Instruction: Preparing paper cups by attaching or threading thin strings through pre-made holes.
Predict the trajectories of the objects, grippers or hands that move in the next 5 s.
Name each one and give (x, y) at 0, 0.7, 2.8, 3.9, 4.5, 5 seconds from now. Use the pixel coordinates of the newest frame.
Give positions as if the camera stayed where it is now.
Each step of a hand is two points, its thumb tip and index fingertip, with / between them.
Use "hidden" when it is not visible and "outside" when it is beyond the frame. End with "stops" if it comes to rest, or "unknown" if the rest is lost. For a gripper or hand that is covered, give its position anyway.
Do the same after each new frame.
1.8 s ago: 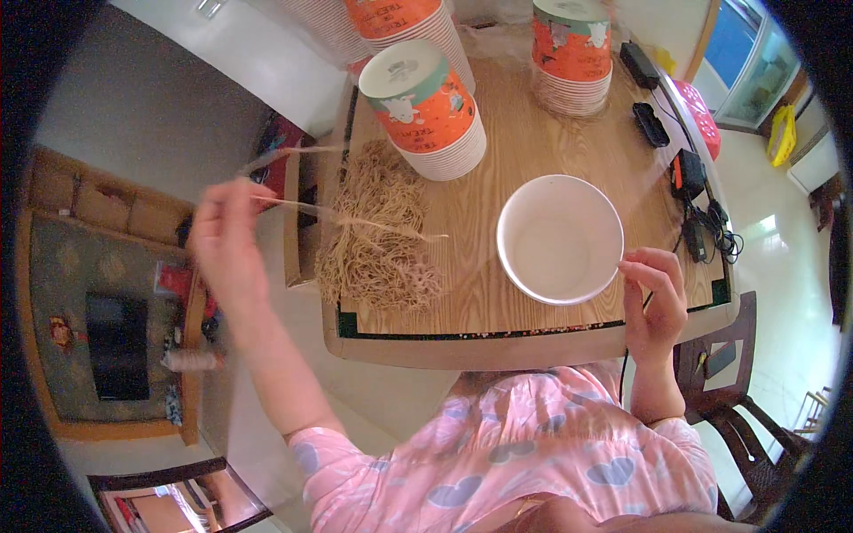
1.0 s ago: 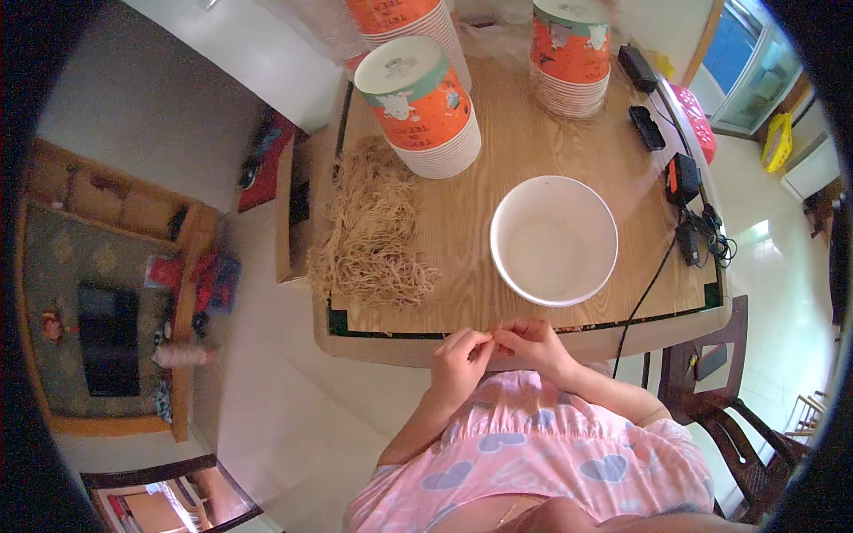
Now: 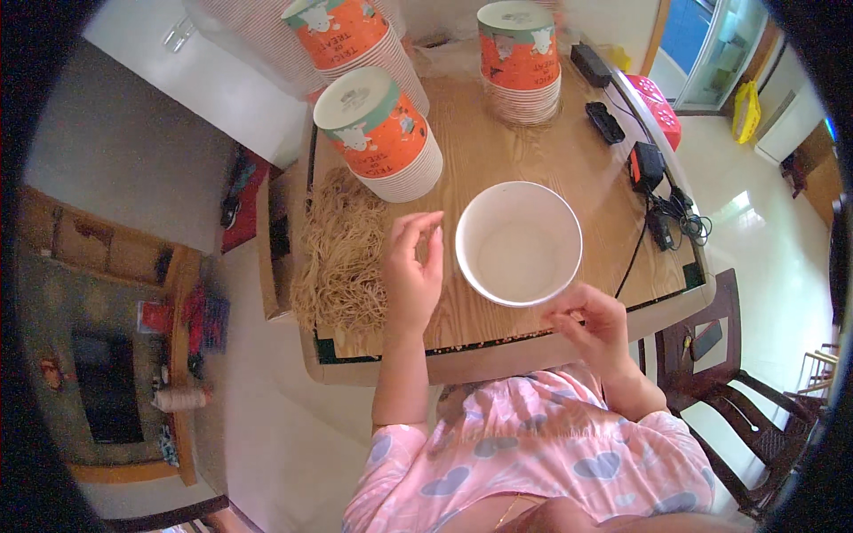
single paper cup with white interior: (518, 244) (518, 244) (518, 244) (470, 284) stops
strand of tan twine: (496, 270) (539, 296) (524, 299) (517, 256) (505, 246) (508, 251)
left hand: (437, 236)/(438, 218) (532, 303)/(533, 290) (522, 301)/(519, 299) (511, 255)/(508, 258) (500, 245)/(500, 246) (501, 250)/(502, 250)
right hand: (554, 320)/(553, 319) (549, 303)/(553, 295) (563, 212)/(561, 192) (546, 260)/(542, 250) (528, 246)/(518, 242) (522, 249)/(515, 245)

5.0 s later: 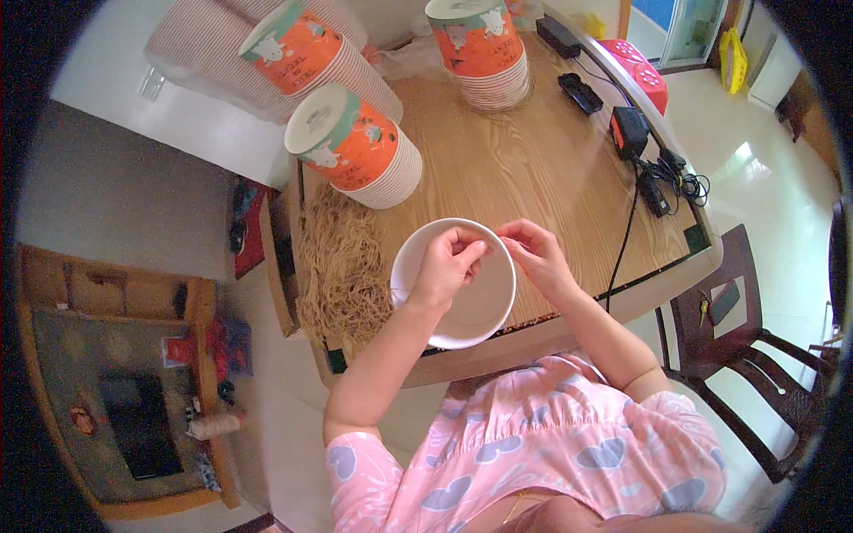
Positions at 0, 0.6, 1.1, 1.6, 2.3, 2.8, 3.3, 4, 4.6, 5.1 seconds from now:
single paper cup with white interior: (453, 284) (452, 285) (453, 284) (451, 284) (452, 284) (452, 284) (452, 284) (469, 218) (459, 213) (460, 216)
strand of tan twine: (490, 244) (487, 245) (486, 241) (484, 237) (487, 237) (496, 229) (490, 238) (490, 278) (475, 270) (482, 279)
left hand: (482, 244)/(484, 243) (478, 245)/(475, 243) (480, 243)/(477, 241) (475, 239)/(471, 238) (478, 240)/(474, 239) (480, 242)/(478, 235) (479, 242)/(477, 235) (494, 285)/(488, 274) (461, 286)/(470, 286) (486, 280)/(494, 274)
right hand: (504, 239)/(497, 236) (500, 241)/(494, 239) (497, 237)/(489, 234) (495, 237)/(487, 233) (494, 238)/(486, 234) (507, 216)/(504, 220) (495, 239)/(488, 235) (498, 292)/(501, 284) stops

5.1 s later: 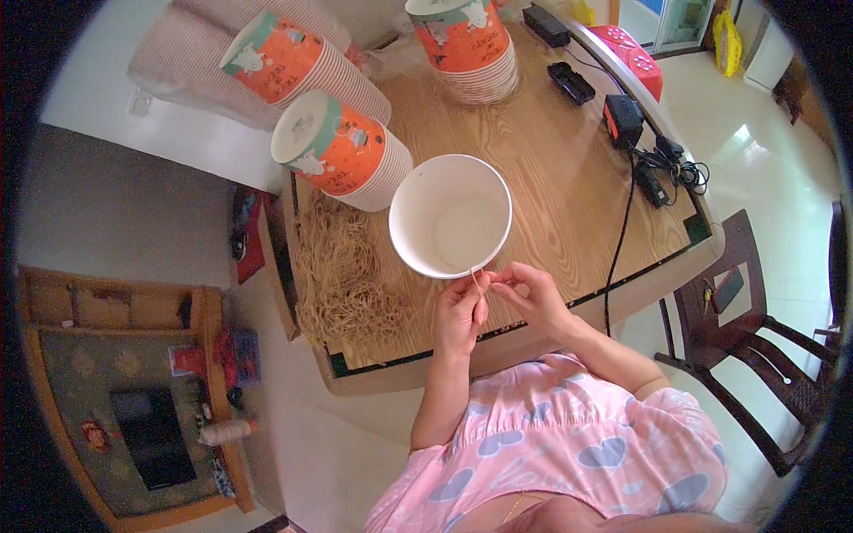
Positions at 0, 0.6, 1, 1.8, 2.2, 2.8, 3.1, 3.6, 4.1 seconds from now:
left hand: (480, 281)/(488, 274) (471, 291)/(466, 287) (480, 299)/(477, 295) (479, 302)/(480, 293) (470, 290)/(471, 286) (480, 297)/(476, 290) stops

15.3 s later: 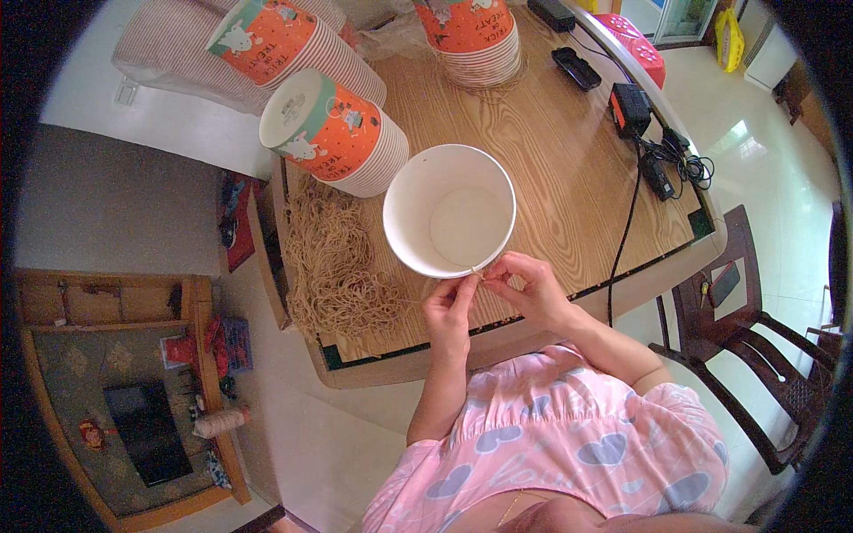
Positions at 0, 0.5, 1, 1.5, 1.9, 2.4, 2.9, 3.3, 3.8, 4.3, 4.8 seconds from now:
left hand: (469, 276)/(472, 274) (477, 284)/(473, 279) (472, 282)/(469, 278) (476, 293)/(475, 288) (473, 291)/(470, 280) (471, 288)/(467, 281) (472, 285)/(470, 279) (473, 286)/(468, 280) (469, 282)/(468, 274) stops

